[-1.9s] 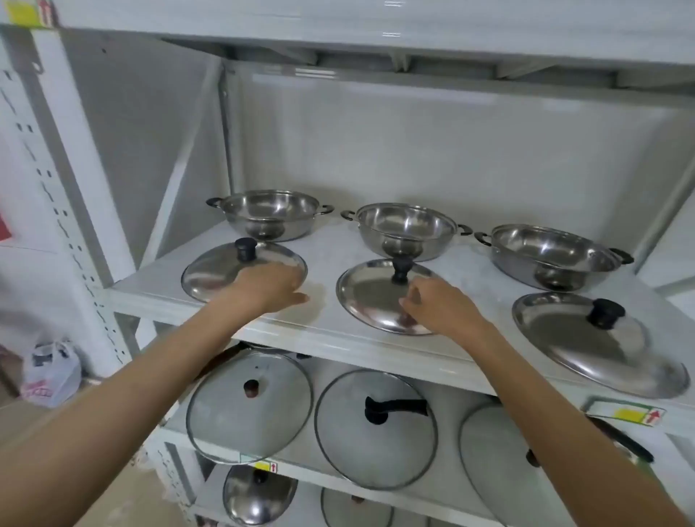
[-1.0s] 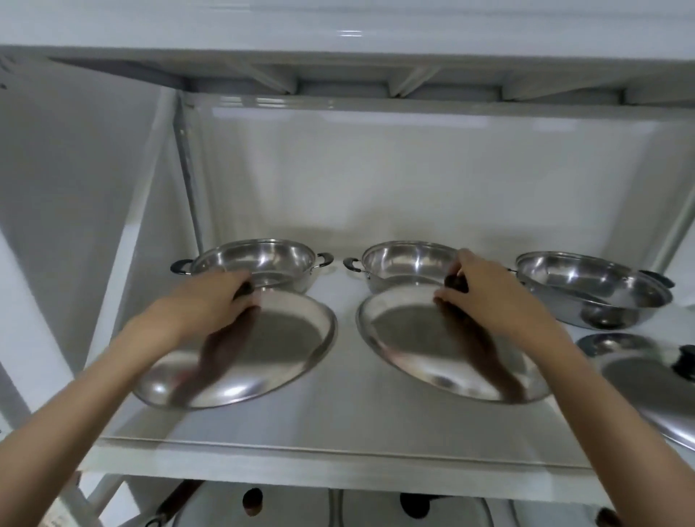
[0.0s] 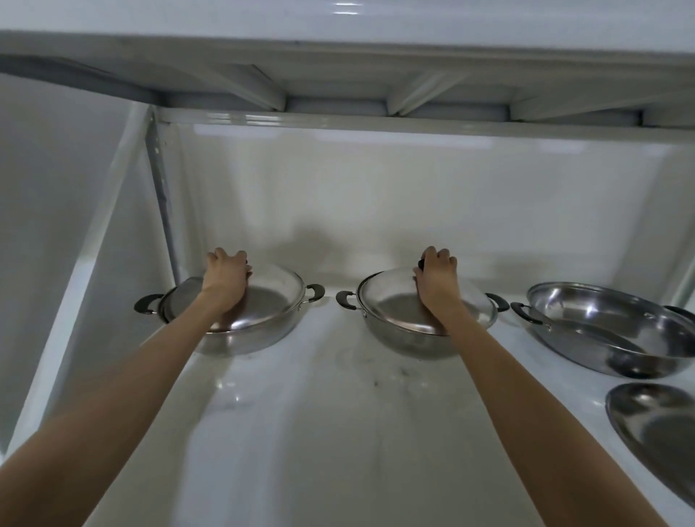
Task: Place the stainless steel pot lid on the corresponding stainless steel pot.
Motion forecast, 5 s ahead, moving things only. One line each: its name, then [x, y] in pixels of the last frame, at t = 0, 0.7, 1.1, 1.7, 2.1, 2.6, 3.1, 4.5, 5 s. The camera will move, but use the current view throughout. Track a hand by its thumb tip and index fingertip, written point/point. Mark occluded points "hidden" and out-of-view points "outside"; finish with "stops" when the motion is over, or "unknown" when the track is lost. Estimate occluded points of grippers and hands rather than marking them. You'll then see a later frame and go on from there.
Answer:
stainless steel lid with black knob: [662, 435] [662, 435] [662, 435] [662, 435] [654, 449] [668, 419] [636, 310] [603, 316] [625, 317]
left hand: [244, 263]/[236, 262] [244, 265]/[234, 259] [278, 276]/[282, 272] [554, 386]/[530, 371] outside outside outside [611, 291]/[607, 284] [619, 294]/[598, 282]
right hand: [420, 267]/[429, 262] [421, 276]/[425, 273] [432, 281]/[437, 269] [601, 367]/[592, 347] outside outside outside [625, 285]/[609, 285] [649, 296]/[639, 287]

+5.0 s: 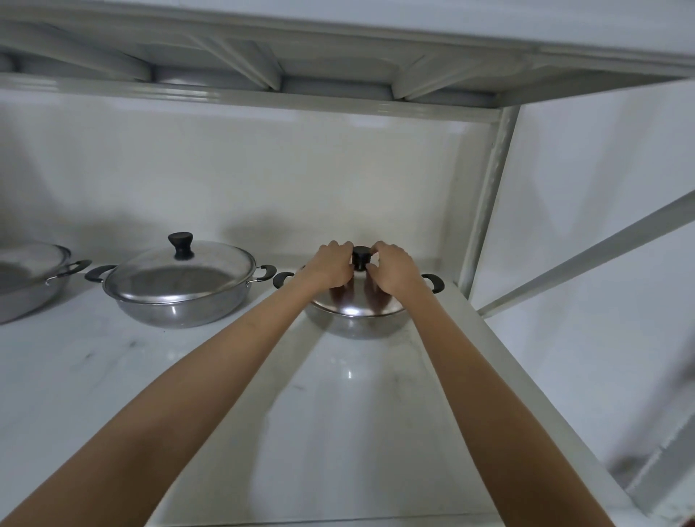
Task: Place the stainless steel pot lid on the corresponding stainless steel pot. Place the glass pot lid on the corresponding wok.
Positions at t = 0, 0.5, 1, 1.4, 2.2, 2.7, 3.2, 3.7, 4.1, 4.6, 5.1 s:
glass lid with long black handle: outside outside outside outside outside outside outside outside outside [199, 503] [237, 417]
glass lid with dark brown knob: outside outside outside outside outside outside outside outside outside [380, 513] [379, 425]
left hand: [348, 261]/[345, 251] [350, 338]/[335, 339] outside/[303, 505] outside outside outside outside/[196, 514] [228, 517]/[225, 513] outside [251, 450]/[238, 451] [275, 384]/[270, 383]
right hand: [372, 263]/[376, 255] [372, 329]/[376, 333] outside outside outside outside outside outside/[386, 517] outside [364, 469]/[374, 464] [367, 393]/[374, 391]

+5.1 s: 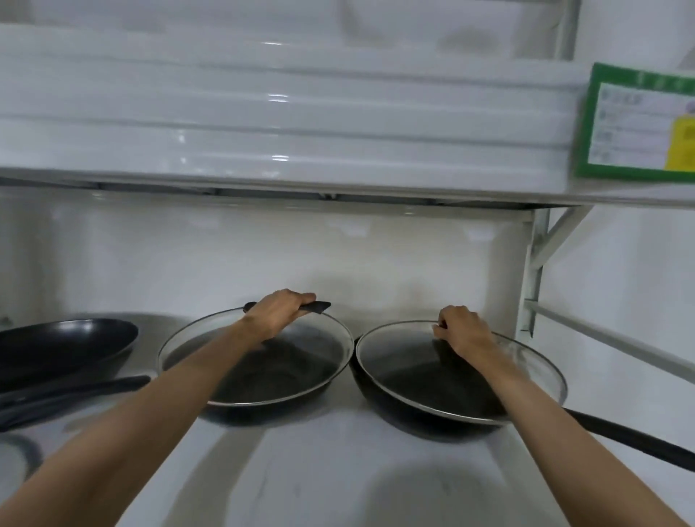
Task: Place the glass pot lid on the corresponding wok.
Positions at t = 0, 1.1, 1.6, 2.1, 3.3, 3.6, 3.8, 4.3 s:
glass lid with brown wooden knob: [13, 462] [13, 462] [13, 462] [13, 462] [13, 462] [13, 462] outside outside
glass lid with long black handle: [256, 354] [251, 361] [250, 363] [253, 362] [285, 349] stops
glass lid with dark brown knob: [458, 369] [438, 371] stops
left hand: [311, 307]/[303, 310] [302, 315]/[295, 319] [306, 315]/[293, 319] [300, 316]/[293, 318] outside outside outside outside
right hand: [436, 324]/[444, 326] [424, 332]/[430, 334] [416, 330]/[427, 330] [407, 327]/[411, 318] outside outside outside outside

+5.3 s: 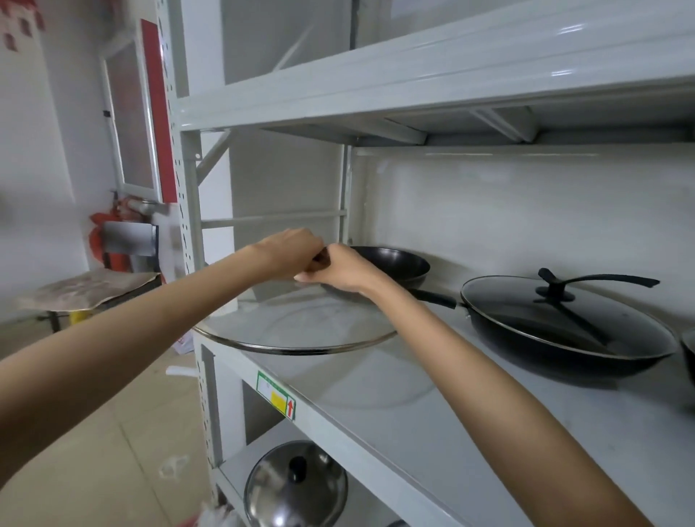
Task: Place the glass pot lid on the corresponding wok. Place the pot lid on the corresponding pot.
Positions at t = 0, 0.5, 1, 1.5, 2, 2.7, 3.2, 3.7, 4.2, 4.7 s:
glass lid with brown wooden knob: [302, 313] [346, 283] [357, 272] [368, 265] [370, 271] [368, 269] stops
left hand: [308, 259]/[299, 267] [341, 230]/[343, 234] [362, 230]/[364, 234] [370, 230]/[372, 231] [372, 239]/[376, 239] [368, 242]/[371, 243] [363, 264]/[359, 262] [331, 390]/[331, 376] outside outside
right hand: [294, 279]/[305, 274] [334, 245]/[346, 243] [353, 240]/[365, 239] [365, 240]/[374, 237] [376, 247]/[375, 246] [366, 248]/[376, 247] [389, 264]/[391, 269] [383, 388]/[390, 387] outside outside

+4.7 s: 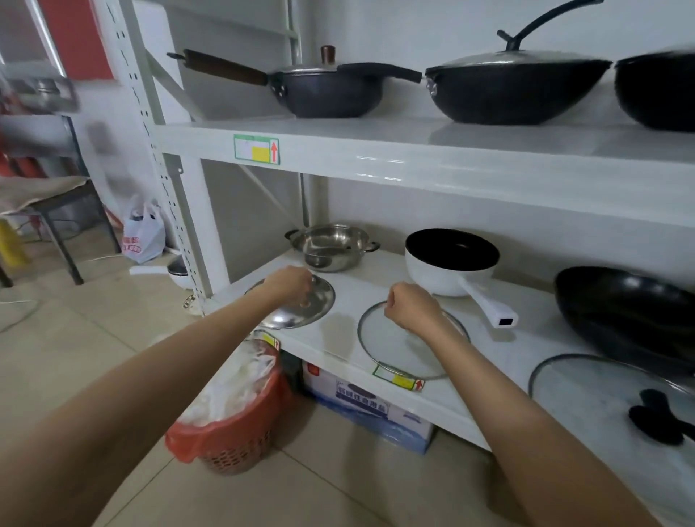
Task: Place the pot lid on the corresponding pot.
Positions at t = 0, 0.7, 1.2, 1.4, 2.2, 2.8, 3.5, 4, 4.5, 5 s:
stainless steel lid with black knob: [291, 301] [289, 300] [295, 291] [293, 281] [322, 249] [327, 241] stops
small glass lid with crown knob: [410, 338] [413, 339] [405, 329] [399, 316] [440, 255] [450, 250] stops
left hand: [308, 300]/[307, 291] [294, 279]/[296, 270] [298, 269]/[300, 262] [296, 255]/[297, 249] [322, 232]/[327, 229] [332, 225]/[334, 216] [331, 225]/[333, 213] [329, 232]/[329, 221] [368, 257]/[366, 253] [402, 317]/[403, 301]
right hand: [390, 306]/[392, 304] [405, 314]/[417, 291] [400, 299]/[409, 293] [395, 285]/[402, 281] [431, 233]/[437, 225] [450, 236]/[450, 227] [449, 234]/[451, 224] [445, 233]/[450, 221] [439, 254]/[439, 259] [476, 325]/[476, 325]

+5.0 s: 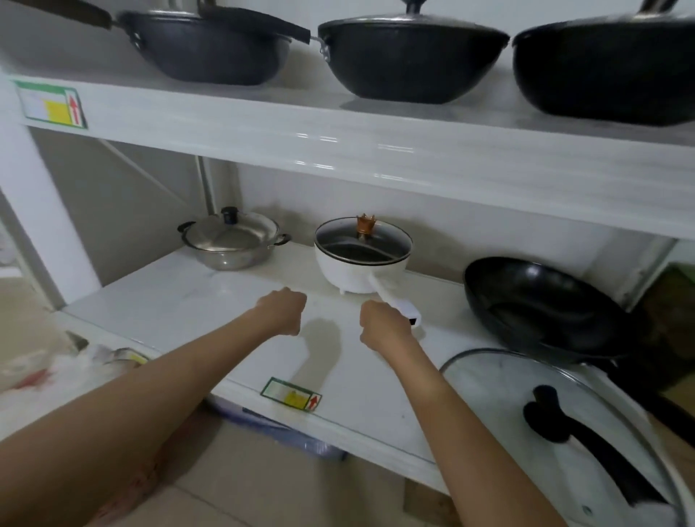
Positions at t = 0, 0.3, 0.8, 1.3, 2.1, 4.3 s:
glass lid with long black handle: [559, 440] [559, 440] [559, 440] [503, 441] [513, 389] [522, 307]
left hand: [294, 326]/[297, 305] [346, 369]/[350, 336] [591, 478]/[583, 436] [594, 443]/[581, 459] [633, 382]/[618, 409] [560, 271]/[573, 288]
right hand: [375, 330]/[372, 331] [433, 377]/[424, 359] [606, 480]/[630, 488] [597, 476]/[616, 497] [625, 424]/[609, 424] [557, 283]/[567, 283]

